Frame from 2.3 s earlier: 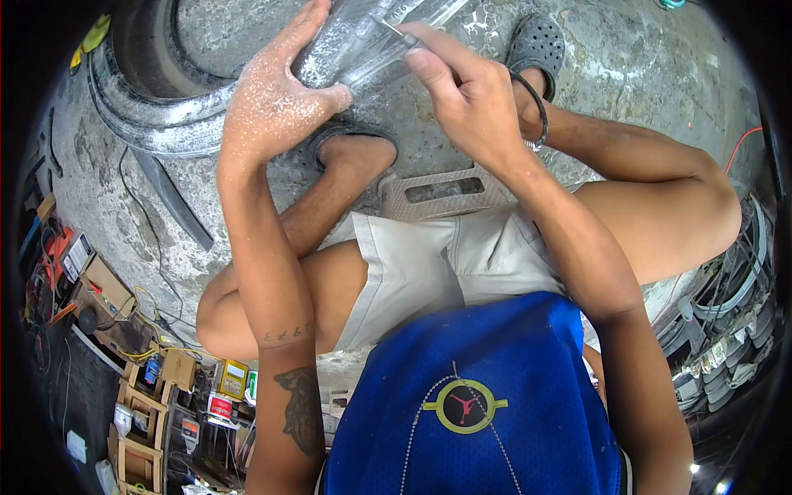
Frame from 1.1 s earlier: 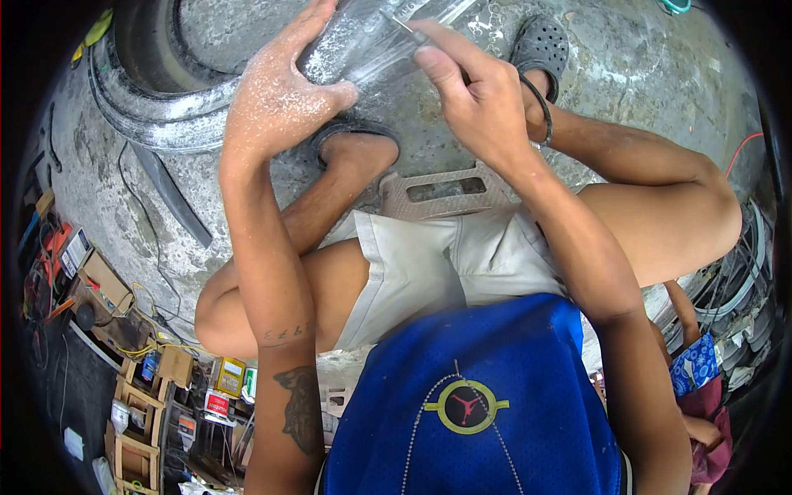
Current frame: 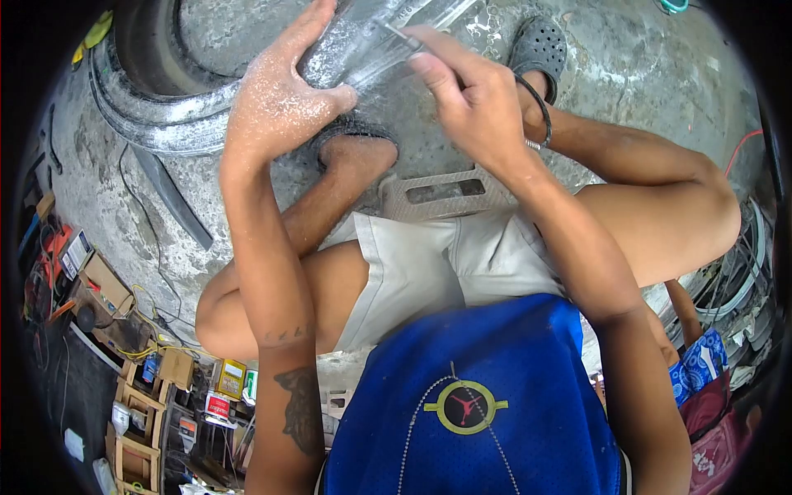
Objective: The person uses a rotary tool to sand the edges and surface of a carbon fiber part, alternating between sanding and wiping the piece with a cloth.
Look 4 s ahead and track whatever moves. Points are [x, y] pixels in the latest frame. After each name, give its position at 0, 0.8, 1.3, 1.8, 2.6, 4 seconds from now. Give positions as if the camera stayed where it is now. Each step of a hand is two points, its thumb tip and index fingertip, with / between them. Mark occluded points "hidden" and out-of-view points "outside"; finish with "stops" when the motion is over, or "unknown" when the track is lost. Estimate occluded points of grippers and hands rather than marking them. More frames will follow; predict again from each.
long carbon fiber part: [359, 32] [358, 34] [359, 34] [397, 9] outside outside
rotary tool with flexible shaft: [422, 51] [421, 53] [417, 64] [442, 67] [402, 85] [465, 27]
left hand: [340, 98]/[328, 5] [343, 98]/[326, 7] [336, 96]/[323, 7] [333, 90]/outside [351, 84]/[322, 7] [320, 93]/[312, 2]
right hand: [411, 59]/[408, 31] [410, 62]/[408, 34] [406, 70]/[403, 41] [406, 80]/[407, 40] [380, 107]/[370, 36] [422, 38]/outside

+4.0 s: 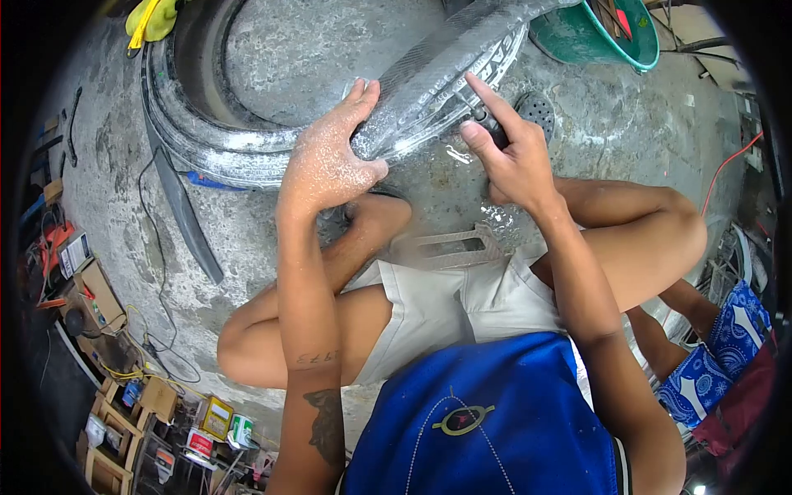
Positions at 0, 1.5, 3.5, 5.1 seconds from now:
long carbon fiber part: [431, 72] [432, 66] outside outside
rotary tool with flexible shaft: [486, 121] [463, 133] [432, 16] [619, 89]
left hand: [374, 158]/[376, 81] [365, 157]/[372, 80] [278, 170]/[276, 133] [156, 143]/[124, 57]
right hand: [457, 128]/[465, 82] [448, 137]/[441, 112] [426, 26]/outside unknown

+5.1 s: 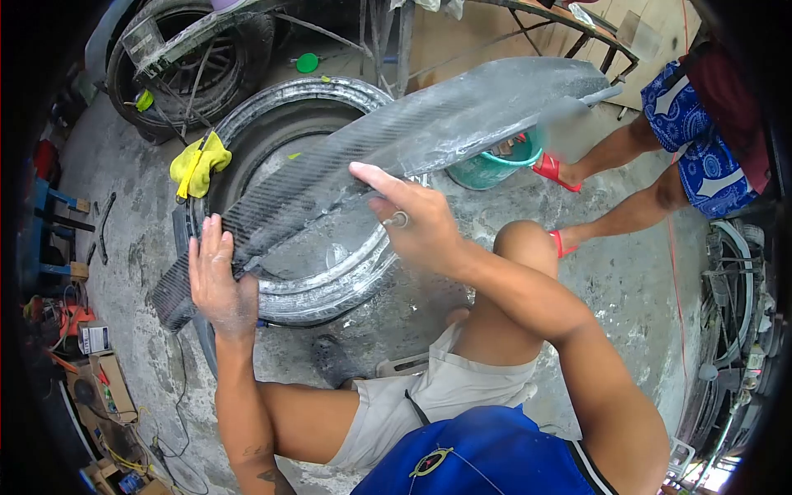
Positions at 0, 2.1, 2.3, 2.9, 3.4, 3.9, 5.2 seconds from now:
long carbon fiber part: [359, 158] [349, 202] [311, 241] [298, 239] [324, 252] [335, 265] [323, 289]
rotary tool with flexible shaft: [398, 219] [463, 177] [466, 160] [455, 178] [457, 247] [451, 304] [526, 233]
left hand: [229, 266]/[228, 226] [239, 291]/[237, 261] [231, 303]/[230, 269] [205, 290]/[200, 265] [306, 272]/[299, 235] [348, 296]/[332, 236] [310, 293]/[300, 232]
right hand: [389, 215]/[356, 161] [463, 170]/[471, 143] [449, 164]/[453, 146] [435, 176]/[441, 183] [451, 246]/[435, 233] [459, 301]/[430, 270] [497, 220]/[490, 211]

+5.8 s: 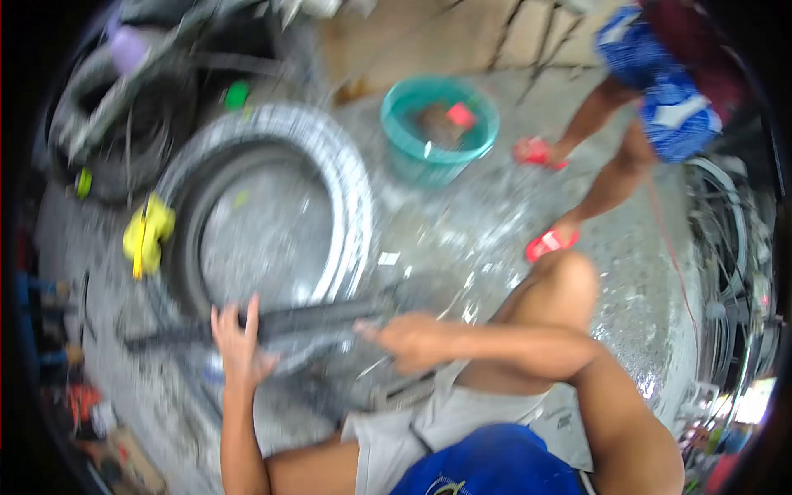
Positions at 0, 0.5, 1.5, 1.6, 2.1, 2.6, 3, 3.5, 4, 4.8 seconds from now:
long carbon fiber part: [272, 325] [222, 331] hidden hidden [229, 344] stops
rotary tool with flexible shaft: [386, 339] [346, 327] [381, 227] [385, 233] [309, 264] [328, 223] [333, 227] [349, 215] [370, 216] [389, 190]
small white cloth: [309, 6] [309, 6] outside [242, 99] [278, 297] [299, 291] [315, 286] [304, 312] [361, 301] [255, 316]
left hand: [275, 353]/[253, 293] [291, 348]/[252, 286] outside/[259, 1] [231, 108]/[218, 104] [298, 305]/[273, 300] [348, 293]/[330, 287] [322, 294]/[303, 294] [297, 313]/[291, 304] [357, 304]/[352, 300] [246, 314]/[246, 315]
right hand: [394, 358]/[359, 316] [346, 349]/[337, 319] [397, 246]/[366, 215] [404, 251]/[367, 217] [328, 281]/[299, 255] [335, 237]/[312, 205] [325, 235]/[316, 207] [343, 218]/[333, 197] [355, 224]/[342, 200] [366, 196]/[353, 183]

